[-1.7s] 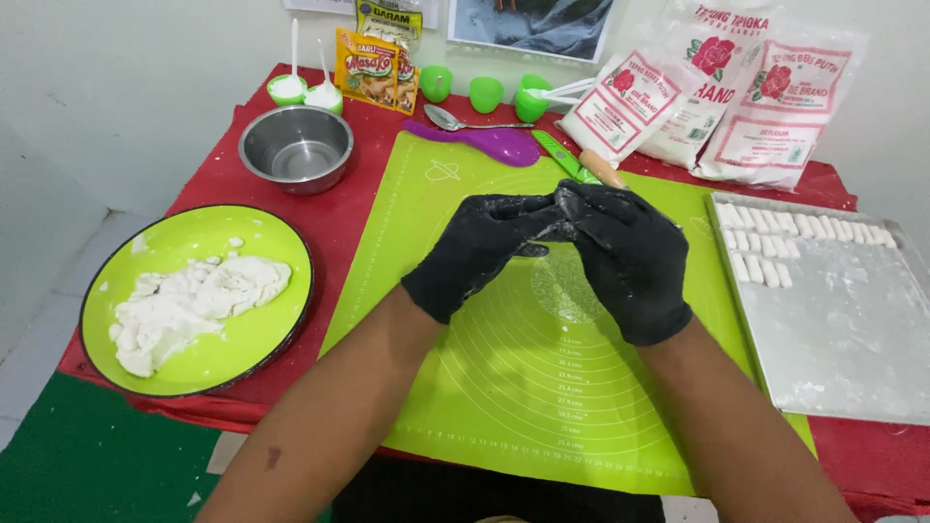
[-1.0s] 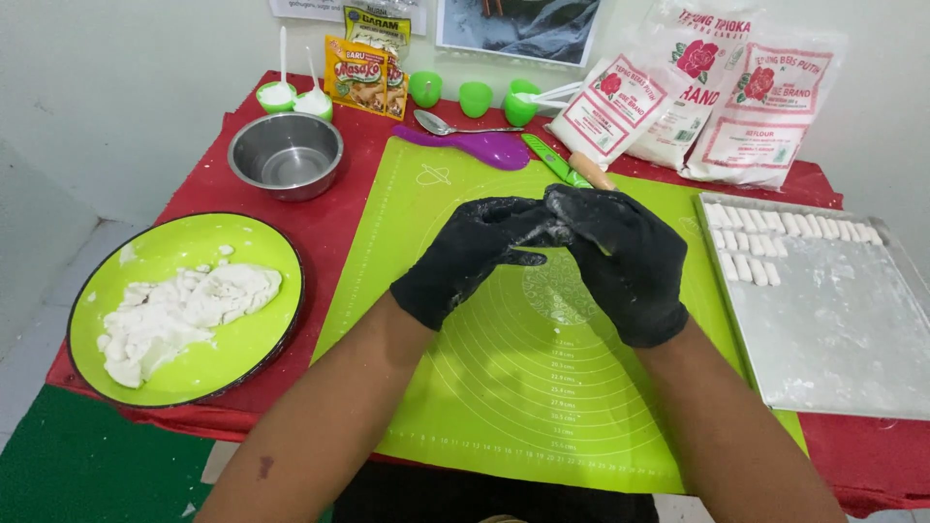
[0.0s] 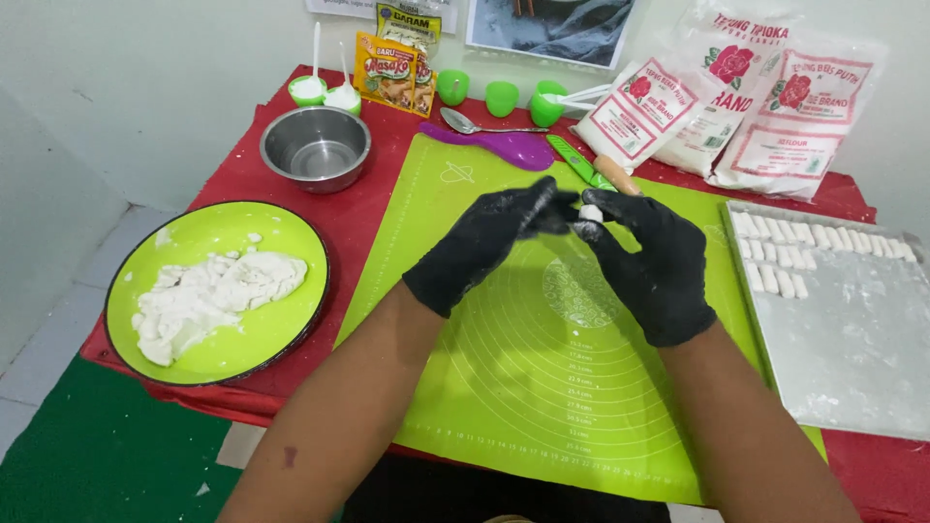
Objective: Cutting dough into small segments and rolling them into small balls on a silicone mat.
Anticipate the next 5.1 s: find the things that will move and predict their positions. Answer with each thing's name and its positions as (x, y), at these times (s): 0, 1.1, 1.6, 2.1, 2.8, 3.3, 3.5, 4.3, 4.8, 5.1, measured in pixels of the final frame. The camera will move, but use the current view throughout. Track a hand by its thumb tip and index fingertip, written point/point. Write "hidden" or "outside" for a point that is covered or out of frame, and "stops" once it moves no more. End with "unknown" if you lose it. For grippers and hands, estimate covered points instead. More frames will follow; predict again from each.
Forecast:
small white dough piece: (590, 214) (517, 141) (351, 133) (351, 151) (364, 88) (586, 158) (582, 201) hidden hidden hidden
left hand: (565, 180)/(564, 196) (524, 171)/(557, 171) (517, 185)/(536, 186) (454, 211)/(475, 212) (533, 183)/(555, 187) (503, 160)/(543, 161) (504, 164)/(549, 165) (441, 155)/(484, 129) (495, 172)/(551, 154) (441, 158)/(479, 123)
right hand: (580, 219)/(588, 192) (492, 150)/(491, 111) (353, 127)/(329, 125) (344, 150)/(337, 139) (342, 87)/(323, 76) (570, 144)/(558, 137) (571, 194)/(568, 179) (487, 271)/(479, 253) (508, 229)/(496, 146) (479, 247)/(465, 203)

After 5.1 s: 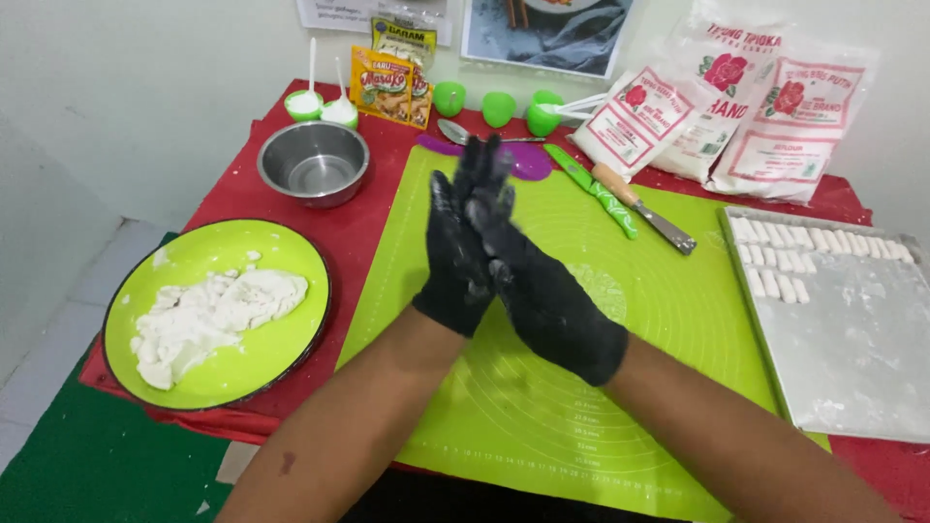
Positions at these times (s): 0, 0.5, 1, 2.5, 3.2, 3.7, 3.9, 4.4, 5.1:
left hand: (439, 169)/(477, 133) (505, 175)/(548, 155) (403, 157)/(446, 124) (498, 170)/(524, 151) (497, 178)/(502, 183) (466, 174)/(479, 174) (465, 170)/(481, 170) (435, 155)/(482, 137) (468, 168)/(528, 156)
right hand: (480, 259)/(464, 215) (484, 292)/(472, 227) (473, 285)/(460, 254) (541, 276)/(542, 250) (350, 138)/(372, 137) (309, 163)/(335, 155) (307, 175)/(299, 153) (400, 14)/(395, 108) (481, 235)/(478, 157)

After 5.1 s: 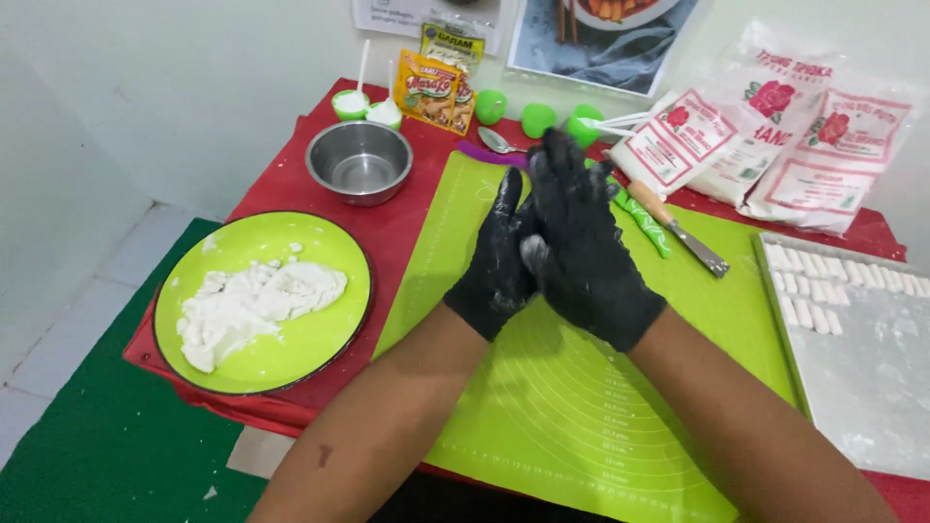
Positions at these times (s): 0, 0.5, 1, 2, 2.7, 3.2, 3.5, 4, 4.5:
small white dough piece: hidden hidden hidden (603, 218) (582, 229) (568, 237) (623, 217) (645, 197) hidden
left hand: (512, 169)/(572, 161) (465, 143)/(545, 118) (495, 160)/(559, 135) (591, 87)/(604, 67) (683, 176)/(687, 162) (528, 138)/(546, 112) (599, 140)/(632, 129) (646, 207)/(643, 184) (591, 145)/(653, 143)
right hand: (524, 235)/(529, 158) (569, 284)/(559, 260) (509, 244)/(502, 178) (598, 218)/(609, 181) (667, 212)/(691, 184) (568, 243)/(574, 210) (603, 231)/(626, 191) (663, 209)/(674, 154) (591, 245)/(594, 180)

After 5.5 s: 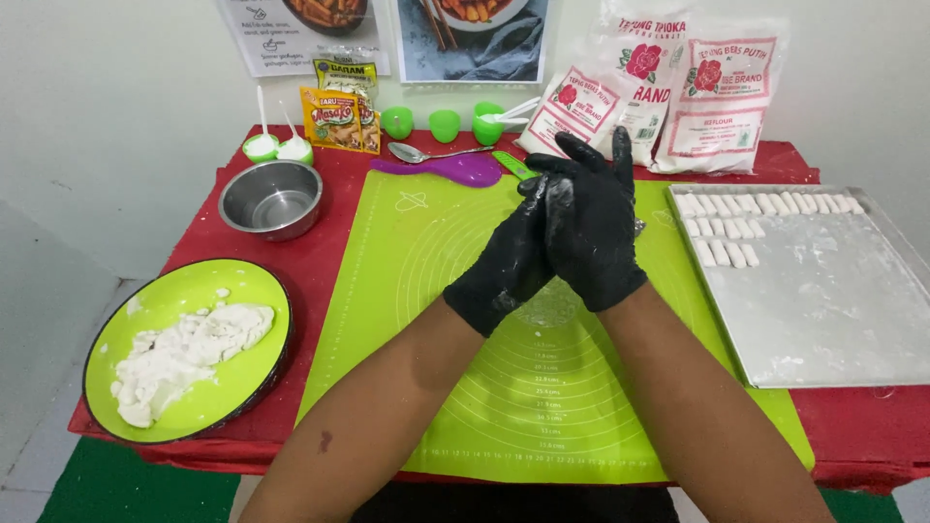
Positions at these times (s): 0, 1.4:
left hand: (525, 152)/(568, 165) (541, 200)/(544, 169)
right hand: (549, 182)/(521, 180) (517, 206)/(535, 171)

